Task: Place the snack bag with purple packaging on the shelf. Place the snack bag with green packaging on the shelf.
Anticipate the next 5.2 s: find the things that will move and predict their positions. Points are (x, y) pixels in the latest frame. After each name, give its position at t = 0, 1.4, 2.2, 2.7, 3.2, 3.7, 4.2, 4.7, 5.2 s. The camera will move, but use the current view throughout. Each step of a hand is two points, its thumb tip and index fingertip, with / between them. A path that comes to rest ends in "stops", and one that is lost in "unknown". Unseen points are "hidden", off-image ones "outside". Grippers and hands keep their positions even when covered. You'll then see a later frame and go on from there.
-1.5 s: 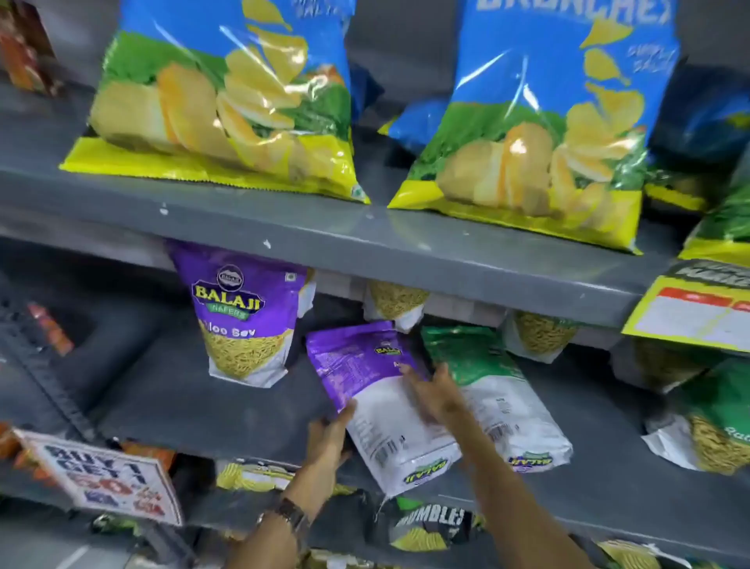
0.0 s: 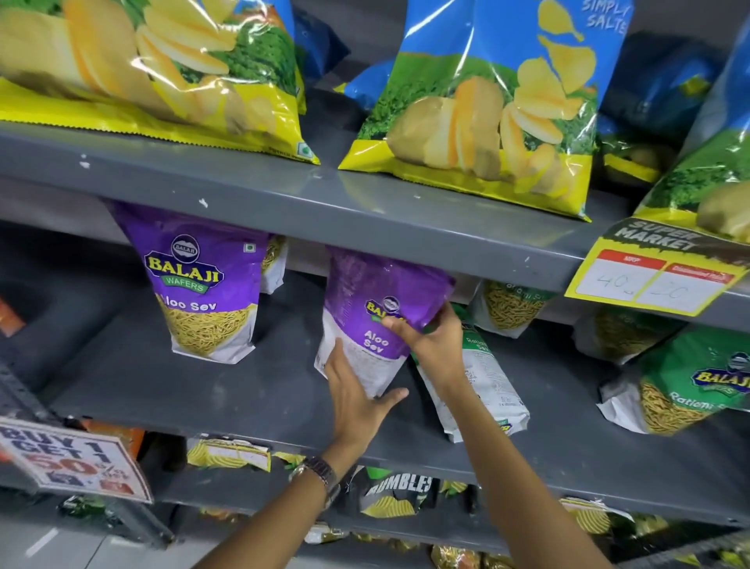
purple Aloo Sev snack bag: (377, 319) (360, 314) (347, 320) stops
green Ratlami Sev snack bag: (480, 381) (480, 381) (491, 364) (565, 355) (594, 361) (605, 368) (582, 360) (574, 360) (588, 357)
left hand: (409, 391)/(341, 339) (328, 345)/(323, 318) (474, 392)/(452, 378) (511, 371)/(492, 336) (575, 435)/(535, 382) (573, 403)/(528, 354) (536, 385)/(506, 342) (521, 377)/(505, 346) (672, 410)/(632, 382)
right hand: (384, 323)/(409, 304) (381, 326)/(407, 310) (479, 370)/(475, 364) (548, 362)/(563, 342) (582, 348)/(602, 330) (599, 368)/(617, 365) (587, 360)/(591, 347) (580, 358)/(589, 348) outside

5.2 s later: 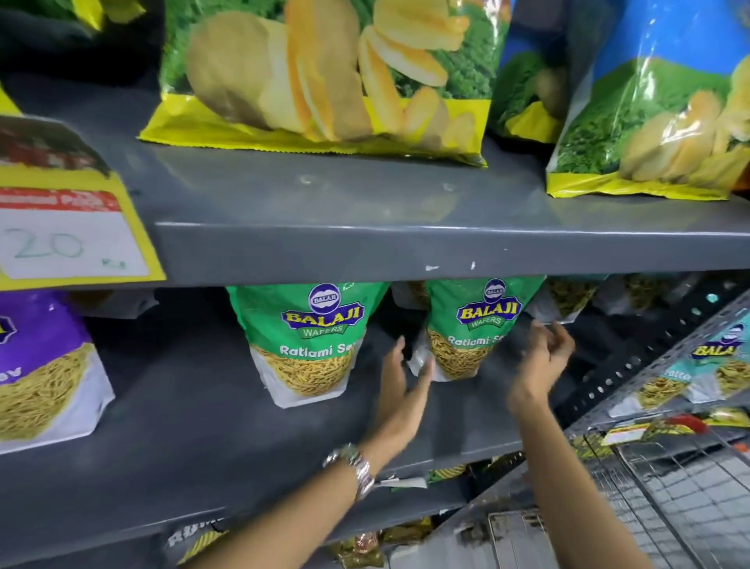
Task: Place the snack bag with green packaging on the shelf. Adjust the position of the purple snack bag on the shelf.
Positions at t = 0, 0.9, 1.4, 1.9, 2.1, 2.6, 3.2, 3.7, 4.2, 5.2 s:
purple Aloo Sev snack bag: (35, 370) (35, 370) (35, 370) (35, 370) (35, 370) (35, 370) (35, 370) (35, 370) outside outside
green Ratlami Sev snack bag: (307, 334) (307, 334) (307, 334) (315, 323) (319, 332) (353, 372) (374, 390) stops
green Ratlami Sev snack bag: (475, 325) (509, 359) (520, 366) stops
left hand: (435, 360)/(410, 335) (467, 366)/(459, 361) (437, 380)/(433, 363) (257, 338)/(270, 326) (263, 351)/(282, 349) (272, 404)/(289, 405) (175, 416)/(175, 391) outside outside outside
right hand: (537, 325)/(549, 319) (553, 362)/(531, 357) (569, 392)/(577, 383) (369, 335)/(351, 326) (371, 344)/(352, 340) (400, 391)/(393, 371) (324, 483)/(321, 472) (93, 373)/(107, 359) (83, 406)/(62, 414) outside

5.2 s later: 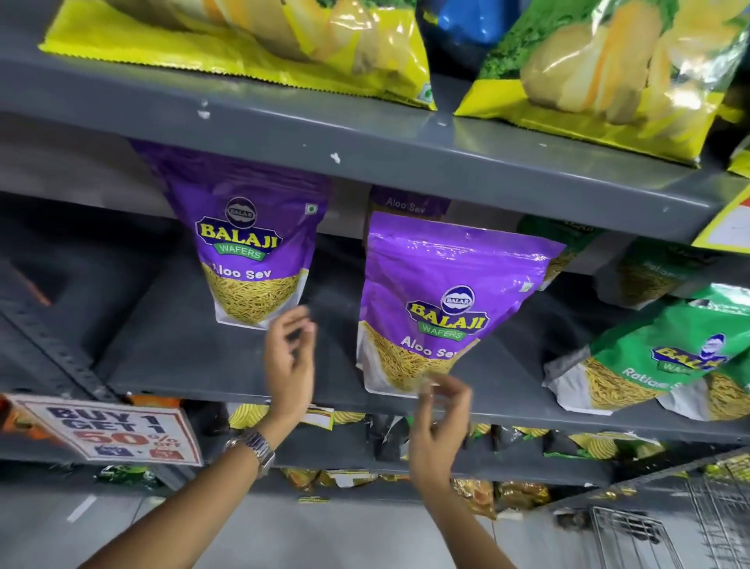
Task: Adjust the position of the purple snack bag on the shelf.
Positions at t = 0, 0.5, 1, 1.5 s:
purple Aloo Sev snack bag: (246, 235) (250, 239) (247, 277) (247, 284)
left hand: (312, 324)/(305, 309) (199, 253)/(213, 256) (185, 295)/(200, 303) (181, 302)/(199, 306)
right hand: (428, 386)/(433, 375) (273, 267)/(283, 251) (277, 309)/(283, 290) (276, 315)/(282, 295)

